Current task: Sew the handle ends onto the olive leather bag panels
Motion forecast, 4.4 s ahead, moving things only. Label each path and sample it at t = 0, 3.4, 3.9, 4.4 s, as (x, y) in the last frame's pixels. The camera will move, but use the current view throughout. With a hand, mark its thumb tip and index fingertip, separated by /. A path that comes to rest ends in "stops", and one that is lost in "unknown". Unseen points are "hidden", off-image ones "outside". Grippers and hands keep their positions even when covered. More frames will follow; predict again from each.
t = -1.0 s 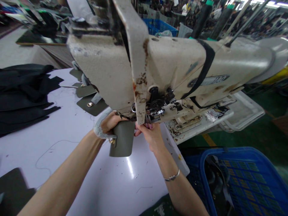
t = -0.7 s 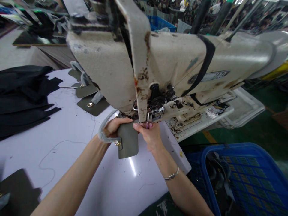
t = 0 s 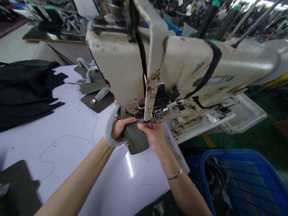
olive leather panel with wrapped handle: (130, 131) (130, 125) (131, 125) (128, 121)
right hand: (137, 125)/(140, 125) (144, 123)/(153, 129) (142, 126)/(150, 132) (141, 125)/(143, 127)

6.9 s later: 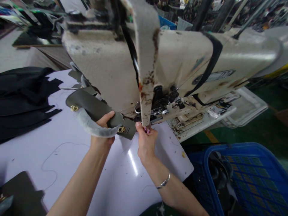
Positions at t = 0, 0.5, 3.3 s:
olive leather panel with wrapped handle: hidden (109, 143) (107, 132)
right hand: (138, 122)/(139, 132) (143, 128)/(144, 136) (137, 122)/(133, 130)

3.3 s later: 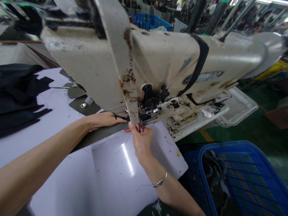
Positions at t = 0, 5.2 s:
olive leather panel with wrapped handle: (100, 132) (84, 121)
pink thread snips: (140, 128) (126, 158)
left hand: (121, 119)/(120, 119) (65, 177)/(76, 179)
right hand: (131, 122)/(127, 130) (106, 187)/(108, 168)

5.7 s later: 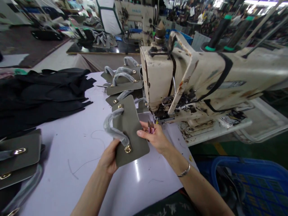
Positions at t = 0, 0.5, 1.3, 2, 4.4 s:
olive leather panel with wrapped handle: (128, 129) (138, 116) (136, 108) (136, 106) (119, 137)
pink thread snips: (151, 128) (163, 126) (164, 124) (164, 125) (164, 126)
right hand: (136, 133)/(135, 125) (150, 126)/(161, 135) (153, 120)/(153, 127) (153, 119)/(152, 127) (156, 123)/(159, 131)

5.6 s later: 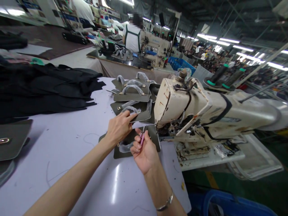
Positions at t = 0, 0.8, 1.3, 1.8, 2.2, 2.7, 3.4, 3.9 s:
olive leather panel with wrapped handle: (131, 112) (128, 97) (135, 94) stops
olive leather panel with wrapped handle: (128, 144) (128, 144) (138, 143) (139, 146) stops
pink thread snips: (143, 137) (140, 137) (166, 147) (167, 144) (168, 144) (167, 143) (168, 147) (164, 152)
left hand: (131, 121)/(137, 115) (133, 96)/(138, 91) (155, 167)/(156, 168) (149, 152)/(146, 160) (150, 149)/(148, 159) (151, 149)/(150, 157) (152, 149)/(151, 160) (152, 154)/(151, 172)
right hand: (145, 131)/(138, 131) (143, 129)/(134, 133) (160, 143)/(159, 145) (160, 140)/(164, 151) (160, 141)/(160, 150) (156, 142)/(157, 145) (161, 144)/(158, 155) (157, 147)/(155, 159)

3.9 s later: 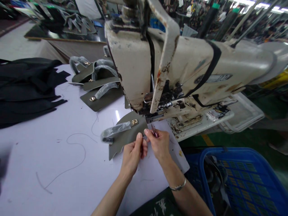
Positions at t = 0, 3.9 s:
olive leather panel with wrapped handle: (127, 133) (127, 147)
pink thread snips: (154, 132) (149, 123)
left hand: (141, 138)/(145, 153) (138, 117)/(135, 116)
right hand: (145, 130)/(147, 141) (140, 119)/(139, 127)

